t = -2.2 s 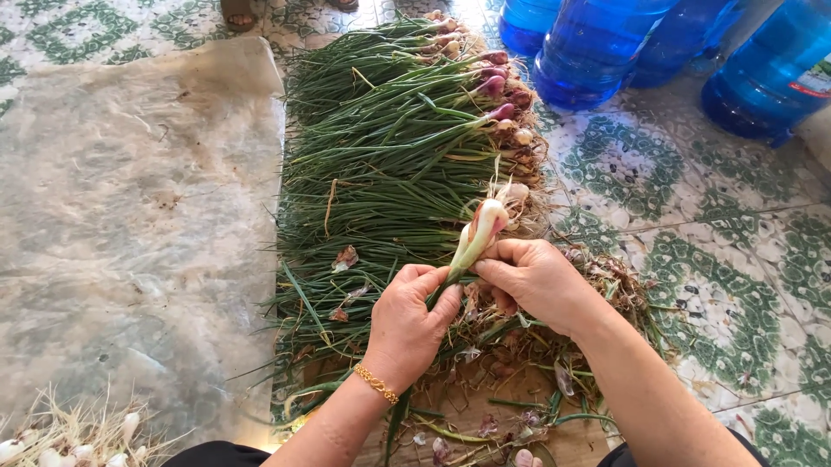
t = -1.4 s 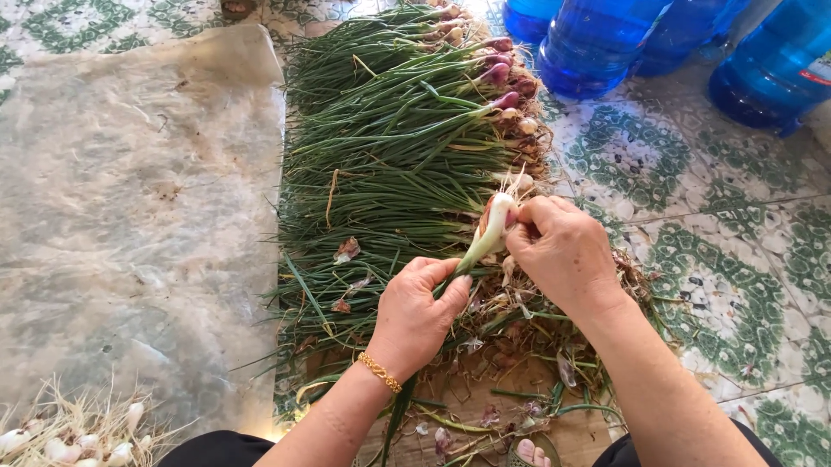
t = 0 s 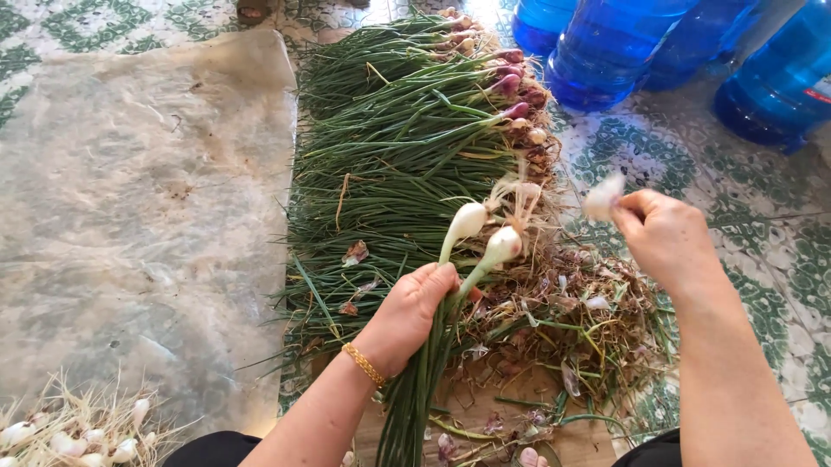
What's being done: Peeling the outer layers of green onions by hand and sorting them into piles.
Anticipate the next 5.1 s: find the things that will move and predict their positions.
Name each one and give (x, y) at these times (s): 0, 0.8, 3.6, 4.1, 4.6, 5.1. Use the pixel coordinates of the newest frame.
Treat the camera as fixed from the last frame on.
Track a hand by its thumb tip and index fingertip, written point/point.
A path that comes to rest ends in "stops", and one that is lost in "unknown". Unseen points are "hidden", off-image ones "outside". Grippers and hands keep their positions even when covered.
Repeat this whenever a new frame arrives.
pair of green onions with white bulbs: (454, 275) (488, 261) outside outside hidden hidden
green onion with large white bulb: hidden hidden hidden hidden (465, 255) (483, 247)
left hand: (458, 273)/(460, 292) (488, 281)/(472, 282) outside unknown
right hand: (620, 212)/(616, 213) (560, 236)/(535, 243) (579, 271)/(574, 260) (504, 301)/(508, 293) (524, 234)/(512, 228) (545, 250)/(528, 260)

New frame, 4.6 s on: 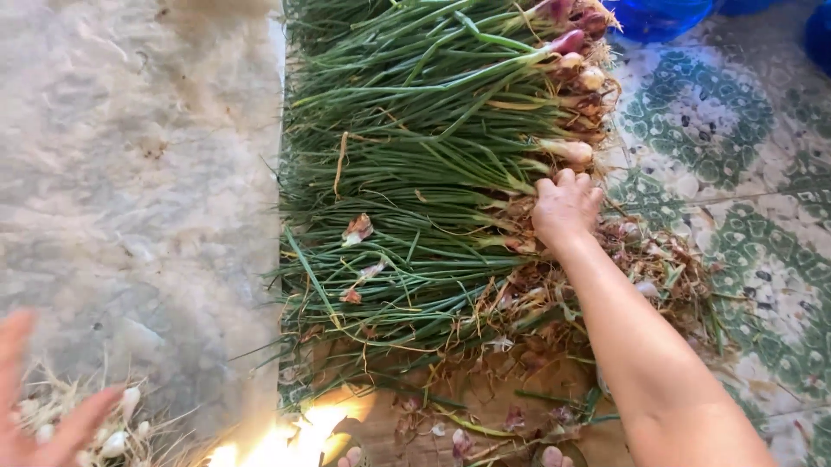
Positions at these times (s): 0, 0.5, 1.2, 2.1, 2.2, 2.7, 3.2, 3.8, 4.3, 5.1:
green onion with large white bulb: (483, 231) (515, 254) (496, 237) (496, 222) (500, 223) (423, 203) (495, 225) (382, 176) (459, 239) (461, 238)
slender green onion with small bulb: hidden hidden (507, 263) (478, 194) (480, 195) (456, 216) (561, 246) (692, 225) (507, 237) (512, 241)
left hand: (118, 395)/(24, 305) (520, 264)/(544, 236) (460, 266)/(490, 233) (489, 259)/(492, 222) (485, 261)/(493, 220) (422, 231)/(441, 211) (490, 247)/(519, 233) (399, 193)/(421, 187) (511, 282)/(488, 265) (511, 280)/(488, 241)
right hand: (556, 208)/(541, 199) (601, 261)/(575, 269) (519, 268)/(492, 229) (562, 212)/(538, 203) (543, 210)/(528, 181) (777, 197)/(766, 168) (527, 228)/(522, 191) (693, 207)/(672, 161) (510, 224)/(508, 202) (572, 192)/(567, 206)

